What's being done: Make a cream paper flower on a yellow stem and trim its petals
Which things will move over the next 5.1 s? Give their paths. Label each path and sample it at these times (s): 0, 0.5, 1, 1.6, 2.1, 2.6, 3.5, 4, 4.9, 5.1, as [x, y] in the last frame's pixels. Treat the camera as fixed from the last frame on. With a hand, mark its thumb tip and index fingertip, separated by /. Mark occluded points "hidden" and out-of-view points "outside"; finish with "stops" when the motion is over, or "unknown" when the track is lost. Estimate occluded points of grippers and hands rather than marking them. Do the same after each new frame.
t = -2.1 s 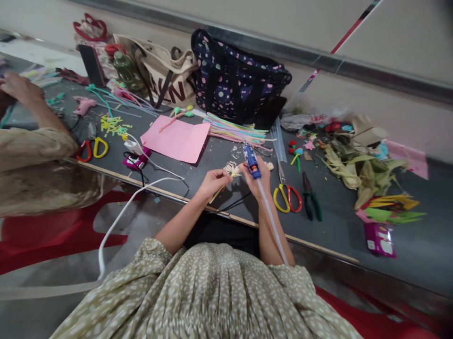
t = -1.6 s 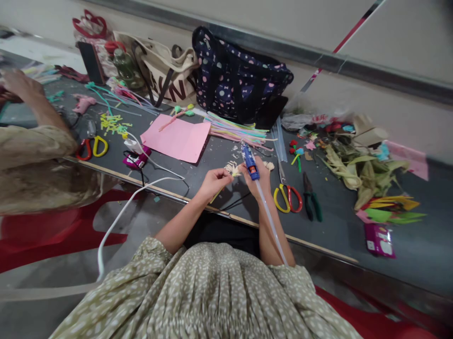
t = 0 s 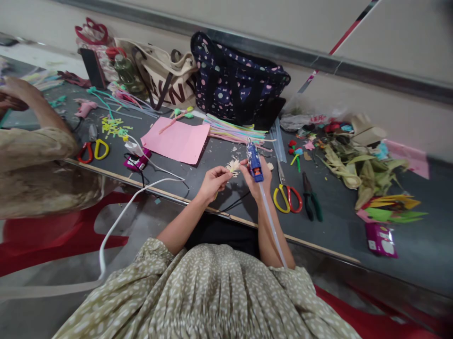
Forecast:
cream paper flower on a yellow stem: [233, 168] [233, 169] [232, 169] [219, 157] [184, 159] [126, 169] [94, 201] [78, 224] [78, 198] [155, 168]
blue hot glue gun: [254, 164] [250, 164] [245, 166] [267, 162] [224, 156] [177, 144] [184, 148] stops
left hand: [235, 174]/[228, 176] [235, 172]/[229, 177] [235, 173]/[231, 179] [220, 162]/[217, 163] [188, 166]/[186, 167] [129, 178]/[126, 180] [99, 213]/[99, 211] [87, 237]/[85, 232] [88, 205]/[84, 204] [160, 177]/[155, 173]
right hand: [242, 167]/[244, 165] [242, 168]/[245, 168] [242, 174]/[245, 172] [250, 163]/[256, 164] [219, 166]/[223, 158] [175, 155]/[180, 146] [181, 174]/[178, 168] [161, 208]/[153, 201] [164, 201]/[151, 201] [184, 185]/[179, 184]

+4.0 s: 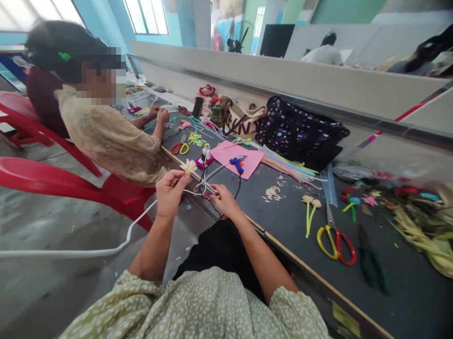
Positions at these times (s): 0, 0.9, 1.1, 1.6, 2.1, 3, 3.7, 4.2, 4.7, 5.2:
cream paper flower on a yellow stem: [188, 169] [187, 159] [231, 157] [296, 166] [300, 171] [297, 172] [304, 175] [301, 173] stops
left hand: [190, 177]/[186, 176] [190, 164]/[186, 164] [234, 162]/[229, 161] [299, 171]/[292, 171] [301, 173]/[297, 176] [298, 175]/[293, 176] [300, 179]/[299, 179] [300, 177]/[297, 178] stops
right hand: [212, 195]/[208, 187] [214, 192]/[206, 188] [238, 181]/[234, 180] [290, 181]/[290, 182] [292, 181]/[288, 184] [291, 183]/[291, 182] [313, 179]/[310, 180] [323, 182]/[318, 185] [307, 180]/[304, 181] [307, 181]/[304, 179]

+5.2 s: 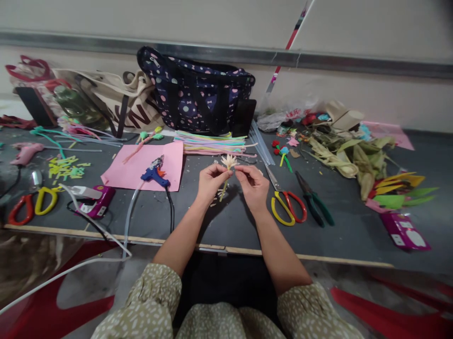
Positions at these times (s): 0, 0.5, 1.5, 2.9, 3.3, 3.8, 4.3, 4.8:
cream paper flower on a yellow stem: [229, 165] [227, 166] [231, 167] [219, 162] [214, 162] [219, 201] [221, 328] [212, 306]
green-handled pliers: [311, 197] [311, 197] [311, 197] [311, 197] [311, 197] [319, 208] outside outside
left hand: [233, 172]/[227, 175] [232, 173]/[225, 175] [233, 175]/[228, 173] [225, 166]/[218, 169] [221, 165]/[214, 166] [224, 212]/[218, 203] outside/[216, 317] [215, 330]/[220, 305]
right hand: [239, 172]/[235, 170] [233, 173]/[231, 173] [230, 177]/[229, 179] [261, 167]/[259, 167] [310, 202]/[313, 196] [327, 216]/[320, 208] outside outside

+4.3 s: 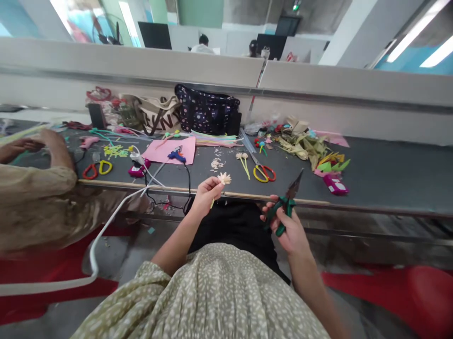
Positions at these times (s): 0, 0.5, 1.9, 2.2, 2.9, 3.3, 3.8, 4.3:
cream paper flower on a yellow stem: [223, 181] [219, 180] hidden [202, 147] [220, 148] [221, 151] [225, 169] [222, 180]
green-handled pliers: [286, 202] [250, 204] [251, 198] [253, 199] [256, 198] [256, 197] [248, 196] [243, 197]
right hand: [277, 205]/[274, 196] [249, 211]/[241, 204] [247, 206]/[243, 201] [250, 207]/[245, 201] [252, 205]/[249, 201] [251, 206]/[248, 201] [245, 206]/[237, 199] [240, 216]/[236, 200]

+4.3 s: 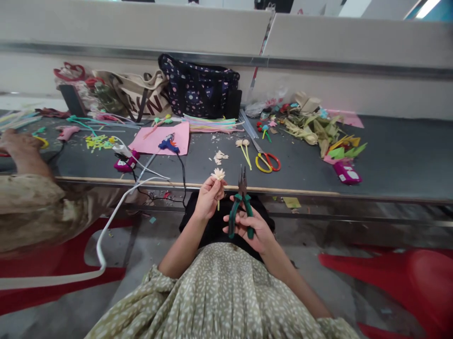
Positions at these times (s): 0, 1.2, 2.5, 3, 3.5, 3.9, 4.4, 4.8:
cream paper flower on a yellow stem: [218, 177] [211, 176] [211, 183] [209, 184] [210, 183] [211, 185] [207, 178] [209, 181]
green-handled pliers: [242, 200] [233, 218] [231, 219] [231, 220] [232, 220] [234, 219] [235, 218] [232, 220]
left hand: [220, 180]/[221, 183] [212, 177]/[214, 178] [209, 182]/[210, 184] [208, 185]/[208, 183] [210, 184]/[213, 181] [212, 187]/[212, 182] [210, 181]/[211, 177] [212, 185]/[207, 178]
right hand: [240, 220]/[235, 200] [239, 226]/[221, 222] [234, 226]/[220, 222] [233, 229]/[223, 224] [236, 229]/[223, 223] [235, 227]/[225, 221] [240, 227]/[227, 222] [236, 229]/[224, 223]

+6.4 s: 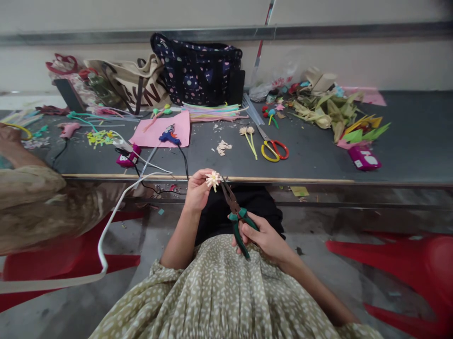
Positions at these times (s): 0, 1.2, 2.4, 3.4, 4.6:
right hand: [240, 224]/[236, 227] [240, 229]/[230, 224] [240, 227]/[230, 220] [243, 227]/[237, 227] [243, 225]/[233, 218]

